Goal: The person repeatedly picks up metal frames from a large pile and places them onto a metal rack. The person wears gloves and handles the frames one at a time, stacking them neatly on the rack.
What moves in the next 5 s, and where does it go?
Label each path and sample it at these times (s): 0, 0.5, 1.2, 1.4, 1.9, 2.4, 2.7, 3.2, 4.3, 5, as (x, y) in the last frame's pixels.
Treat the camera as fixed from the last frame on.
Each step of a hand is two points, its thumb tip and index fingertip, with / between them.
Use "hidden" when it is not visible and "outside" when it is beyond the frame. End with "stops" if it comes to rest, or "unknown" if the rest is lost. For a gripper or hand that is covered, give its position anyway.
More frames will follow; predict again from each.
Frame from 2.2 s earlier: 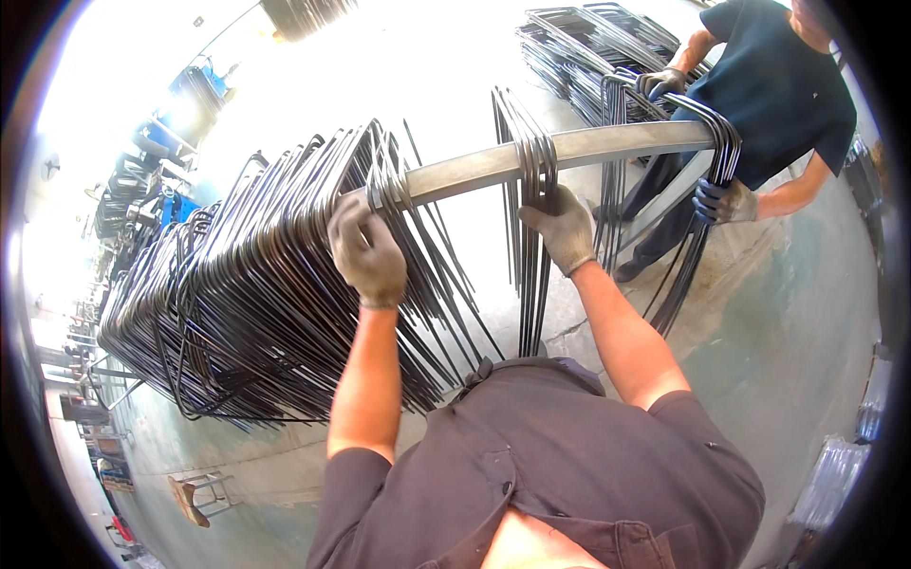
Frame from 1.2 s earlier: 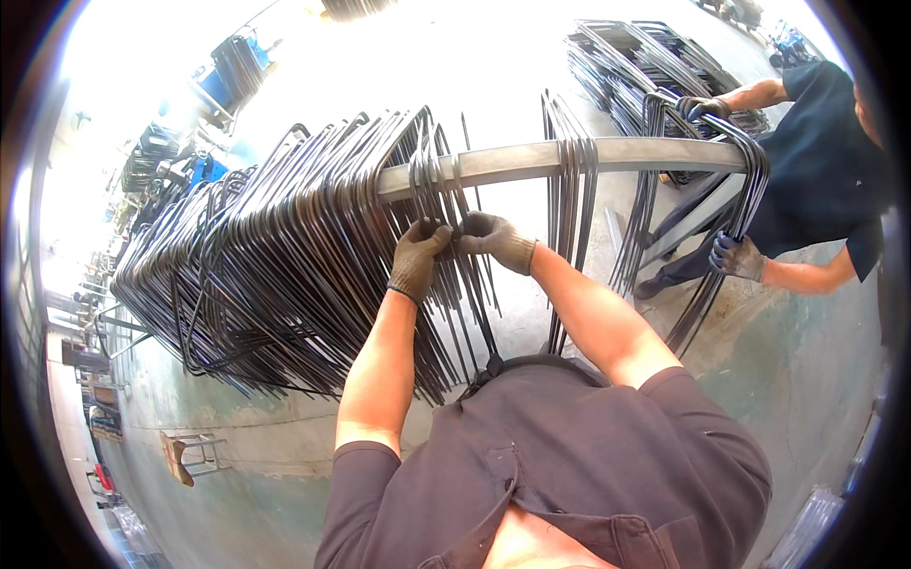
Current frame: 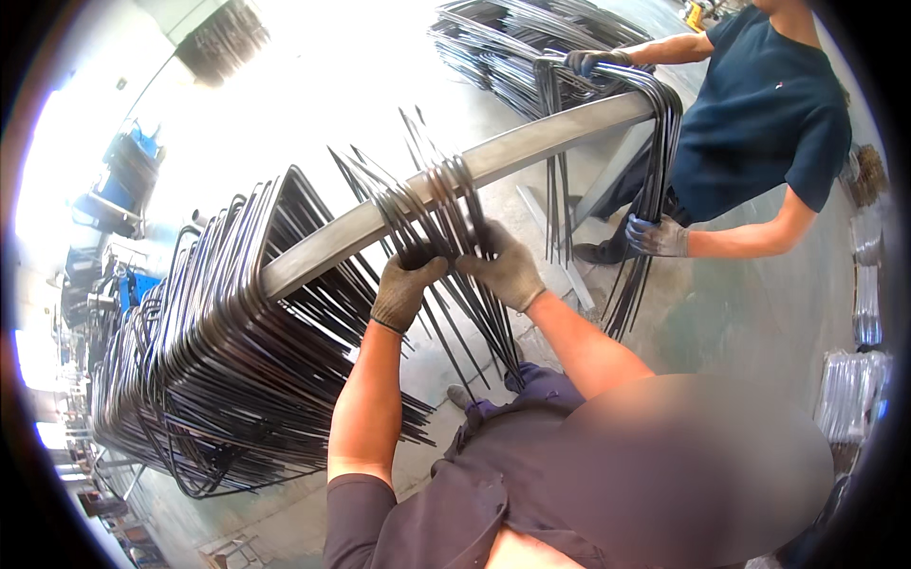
bundle of bent metal frames: (441, 220) (481, 191) (555, 156) (558, 159) (562, 150) stops
bundle of bent metal frames: hidden hidden hidden hidden hidden (313, 299) (366, 270) (368, 258) (351, 261) (411, 229)
left hand: (443, 261)/(443, 252) (503, 230)/(502, 218) (569, 199)/(568, 193) (564, 231)/(554, 219) (376, 346)/(370, 341) (354, 400)/(350, 394) (248, 351)/(241, 342) (231, 293)/(229, 288) (231, 292)/(229, 287) (226, 286)/(224, 285)
right hand: (459, 261)/(472, 220) (499, 268)/(521, 217) (557, 236)/(556, 211) (568, 234)/(569, 216) (475, 291)/(478, 269) (306, 327)/(302, 309) (367, 291)/(363, 282) (370, 286)/(370, 269) (344, 294)/(343, 280) (402, 258)/(402, 243)

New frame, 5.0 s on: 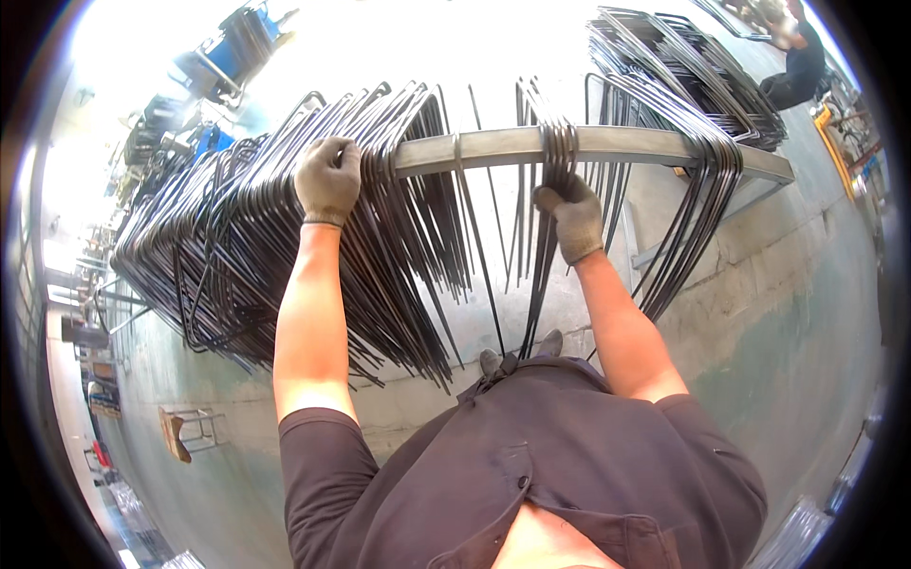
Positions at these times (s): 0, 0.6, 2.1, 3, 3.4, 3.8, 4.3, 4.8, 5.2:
bundle of bent metal frames: (555, 171) (555, 168) (555, 168) (532, 181) (535, 177) (538, 168) (555, 159) stops
left hand: (352, 146)/(349, 144) (339, 142)/(342, 138) (362, 177)/(366, 175) (536, 214)/(535, 214) (547, 216)/(546, 211) (552, 216)/(555, 208) (486, 170)/(478, 158) (482, 120)/(470, 129) (494, 116)/(478, 131)
right hand: (538, 192)/(541, 180) (416, 215)/(427, 197) (440, 201)/(436, 196) (557, 195)/(553, 188) (556, 197)/(551, 188) (555, 203)/(567, 182) (651, 139)/(710, 121) (691, 140)/(718, 134) (710, 142)/(740, 139)

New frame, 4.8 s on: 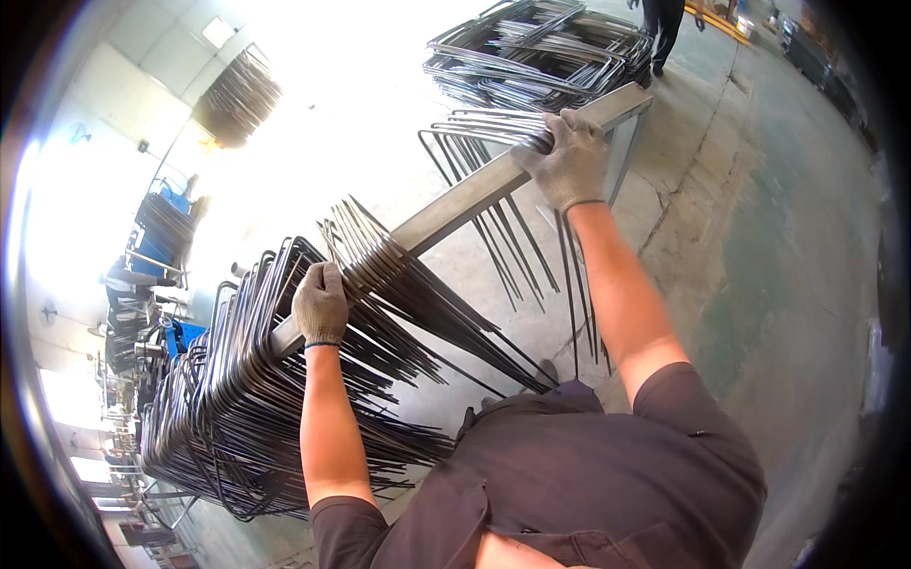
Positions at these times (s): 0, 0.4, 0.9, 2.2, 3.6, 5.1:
bundle of bent metal frames: (548, 156) (564, 151) (589, 143) (589, 143) (589, 143) hidden
bundle of bent metal frames: (387, 273) (387, 273) (381, 282) (420, 234) (432, 237) (438, 222)
right hand: (518, 153)/(548, 121) (545, 135)/(575, 107) (354, 303)/(357, 245) (417, 250)/(421, 204) (412, 250)/(418, 204) (431, 228)/(437, 194)

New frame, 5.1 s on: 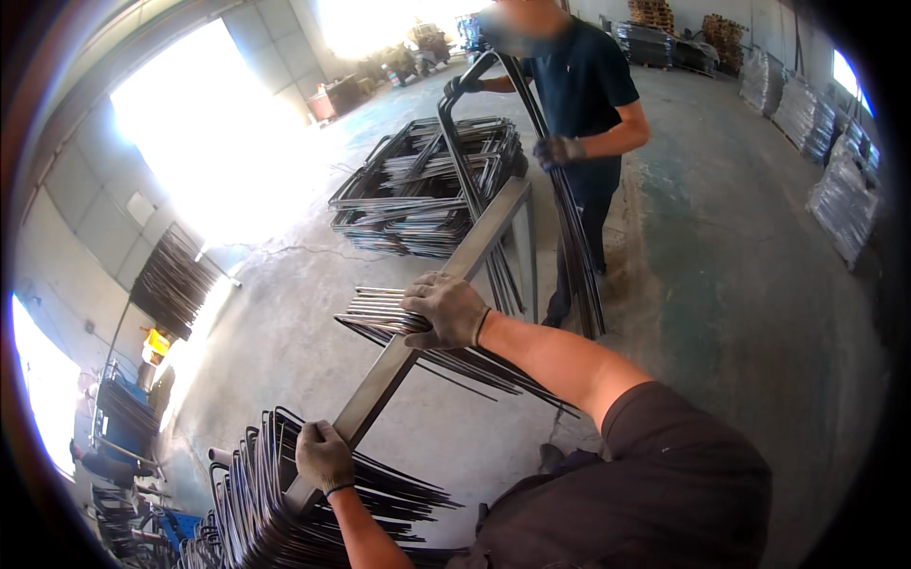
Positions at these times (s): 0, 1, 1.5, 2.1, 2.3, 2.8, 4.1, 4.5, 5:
bundle of bent metal frames: (420, 327) (425, 309) (422, 307) (423, 309) (421, 308) (422, 306) (417, 341) (385, 385) (360, 441)
left hand: (320, 423)/(322, 433) (322, 418)/(323, 427) (323, 416)/(325, 425) (324, 416)/(326, 425) (323, 415)/(326, 424) (324, 416)/(326, 424) (330, 423)/(332, 431) (276, 480)/(272, 475) (256, 513)/(258, 512)
right hand: (414, 338)/(408, 305) (413, 335)/(410, 300) (413, 335)/(411, 301) (411, 334)/(410, 301) (411, 334)/(410, 300) (412, 335)/(412, 301) (440, 293)/(436, 269) (415, 328)/(410, 306) (301, 532)/(272, 498)

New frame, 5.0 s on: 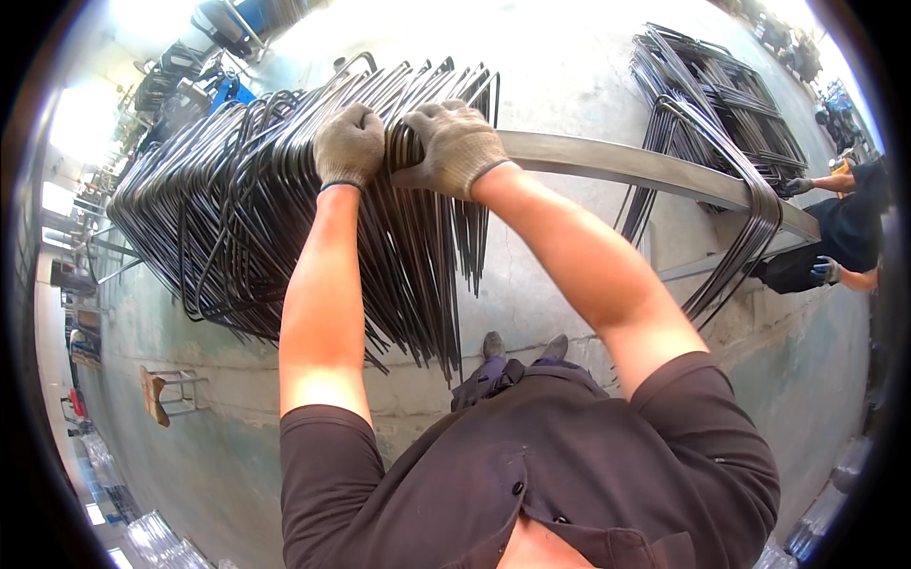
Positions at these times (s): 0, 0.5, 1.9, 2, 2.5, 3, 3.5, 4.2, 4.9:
bundle of bent metal frames: (441, 178) (533, 181) (532, 179) (533, 177) (540, 171) (536, 179) (549, 174) (560, 173) (579, 168)
right hand: (399, 174)/(414, 116) (523, 181)/(533, 115) (575, 192)/(570, 116) (573, 196)/(567, 118) (578, 198)/(559, 122) (533, 185)/(532, 116) (563, 169)/(560, 129) (545, 171)/(554, 116) (556, 169)/(566, 151)

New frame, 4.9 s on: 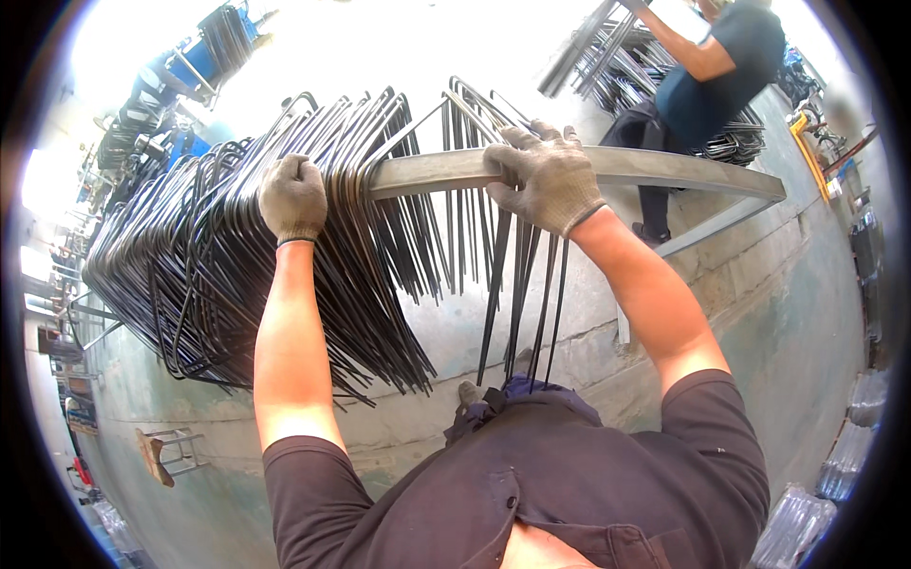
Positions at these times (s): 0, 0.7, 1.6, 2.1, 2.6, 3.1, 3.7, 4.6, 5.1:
bundle of bent metal frames: (520, 178) (641, 194) (678, 194) (676, 189) (689, 191) (690, 173) stops
left hand: (305, 163)/(307, 165) (295, 163)/(294, 161) (279, 170)/(277, 168) (282, 169)/(280, 167) (283, 168)/(281, 165) (296, 163)/(296, 161) (310, 158)/(308, 160) stops
right hand: (496, 183)/(503, 163) (633, 176)/(639, 159) (677, 218)/(675, 201) (669, 212)/(667, 201) (703, 206)/(703, 205) (655, 212)/(669, 202) (358, 209)/(352, 167) (350, 187)/(360, 141) (349, 178)/(374, 148)

